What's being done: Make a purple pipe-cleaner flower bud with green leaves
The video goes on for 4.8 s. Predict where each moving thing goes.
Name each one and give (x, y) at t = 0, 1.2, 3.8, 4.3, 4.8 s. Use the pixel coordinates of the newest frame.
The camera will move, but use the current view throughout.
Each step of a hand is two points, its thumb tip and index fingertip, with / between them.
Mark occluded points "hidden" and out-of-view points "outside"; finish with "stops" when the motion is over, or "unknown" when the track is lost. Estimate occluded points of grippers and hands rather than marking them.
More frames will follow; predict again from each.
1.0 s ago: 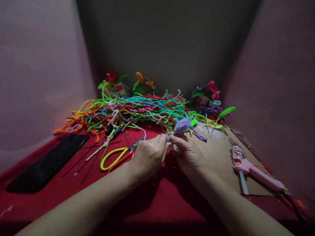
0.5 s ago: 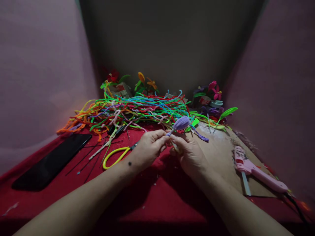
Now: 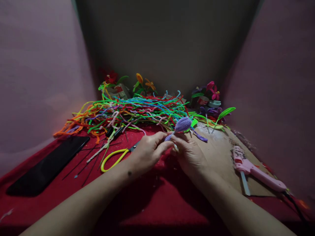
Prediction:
small roll of clear tape: (176, 148) (174, 151) (170, 152) hidden hidden
left hand: (172, 143)/(170, 145) (171, 142)/(173, 150) (170, 142)/(169, 151) (172, 144)/(172, 154) (165, 145)/(169, 144)

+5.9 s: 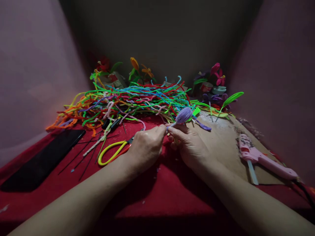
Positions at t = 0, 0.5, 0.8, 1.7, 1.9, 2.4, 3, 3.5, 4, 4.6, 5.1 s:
small roll of clear tape: (173, 141) (172, 138) (175, 140) (174, 141) (178, 140) hidden hidden (178, 140) (180, 144) (175, 141) (176, 141)
left hand: (162, 135)/(166, 136) (168, 128)/(168, 135) (171, 132)/(168, 142) (166, 131)/(169, 137) (170, 131)/(171, 141) (166, 134)/(166, 137) (170, 130)/(168, 138) (173, 132)/(170, 140) (165, 133)/(167, 137) (170, 131)/(173, 137) (174, 134)/(168, 135)

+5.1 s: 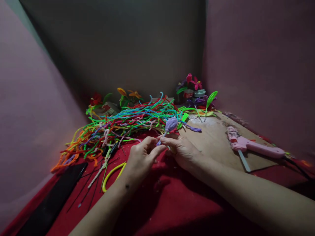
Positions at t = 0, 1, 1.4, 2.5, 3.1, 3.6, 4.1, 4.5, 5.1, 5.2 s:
purple pipe-cleaner flower bud on wire stem: (171, 125) (170, 125) (170, 127) (166, 124) (169, 123) (170, 126) (169, 124) (170, 125) (162, 119) (158, 115)
left hand: (165, 145)/(162, 147) (159, 143)/(161, 149) (158, 149)/(161, 149) (160, 147)/(159, 147) (159, 141)/(159, 150) (156, 148)/(160, 147) (160, 143)/(160, 152) (160, 144)/(160, 155) (151, 134)/(151, 139) (145, 132)/(145, 136)
right hand: (162, 140)/(161, 140) (160, 142)/(158, 140) (160, 142)/(159, 140) (160, 140)/(160, 140) (160, 141)/(155, 140) (159, 142)/(156, 141) (160, 142)/(154, 139) (160, 144)/(158, 140) (150, 132)/(148, 133) (148, 127)/(144, 127)

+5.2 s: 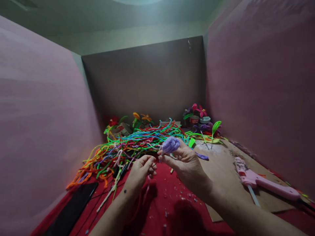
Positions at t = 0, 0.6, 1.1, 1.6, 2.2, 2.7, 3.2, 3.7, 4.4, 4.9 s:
purple pipe-cleaner flower bud on wire stem: (170, 146) (160, 171) (161, 174) (161, 173) (163, 175) (183, 141) (176, 147) (172, 149) (171, 148) (169, 146)
left hand: (157, 157)/(156, 160) (156, 186)/(157, 164) (161, 182)/(164, 169) (160, 183)/(163, 173) (159, 186)/(167, 183) (148, 172)/(151, 161) (166, 171)/(163, 161) (160, 168)/(164, 166) (165, 167)/(164, 173) (163, 166)/(163, 173)
right hand: (162, 156)/(159, 156) (165, 161)/(160, 162) (166, 163)/(161, 164) (168, 162)/(163, 162) (170, 160)/(165, 160) (170, 156)/(169, 156) (166, 162)/(166, 161) (161, 167)/(160, 166) (164, 166)/(163, 164) (163, 165)/(160, 162)

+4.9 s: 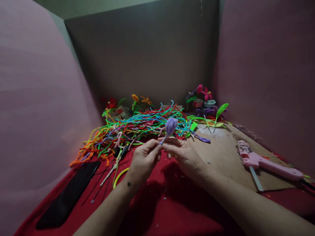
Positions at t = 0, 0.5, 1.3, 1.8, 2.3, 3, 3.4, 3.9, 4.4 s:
purple pipe-cleaner flower bud on wire stem: (170, 127) (173, 130) (174, 130) (173, 128) (175, 130) (173, 129) (174, 127) (171, 128) (176, 128)
left hand: (164, 146)/(164, 153) (165, 148)/(165, 154) (160, 148)/(165, 145) (166, 145)/(164, 151) (168, 147)/(168, 153) (164, 146)/(164, 154) (163, 146)/(164, 153) (163, 148)/(166, 153) (158, 139)/(163, 147)
right hand: (164, 146)/(160, 143) (165, 147)/(162, 146) (163, 147)/(160, 144) (166, 145)/(162, 142) (167, 145)/(165, 143) (166, 146)/(161, 142) (166, 147)/(163, 142) (166, 147)/(164, 145) (172, 140)/(169, 139)

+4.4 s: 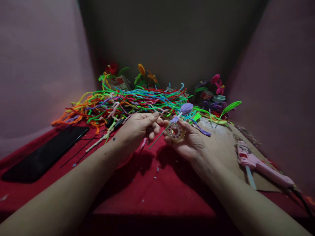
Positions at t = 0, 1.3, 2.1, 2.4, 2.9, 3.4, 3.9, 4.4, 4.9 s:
small roll of clear tape: (175, 132) (172, 136) (172, 136) (171, 136) (178, 139) stops
left hand: (162, 115)/(166, 126) (168, 131)/(168, 128) (168, 126)/(164, 130) (168, 132)/(169, 131) (167, 131)/(167, 131) (169, 125)/(166, 130) (166, 132)/(167, 132) (166, 126)/(165, 133) (168, 126)/(166, 131)
right hand: (177, 121)/(174, 120) (172, 125)/(171, 123) (169, 126)/(165, 121) (167, 127)/(165, 122) (171, 125)/(167, 124) (170, 125)/(164, 121) (170, 126)/(166, 122) (169, 125)/(165, 123) (169, 126)/(164, 122)

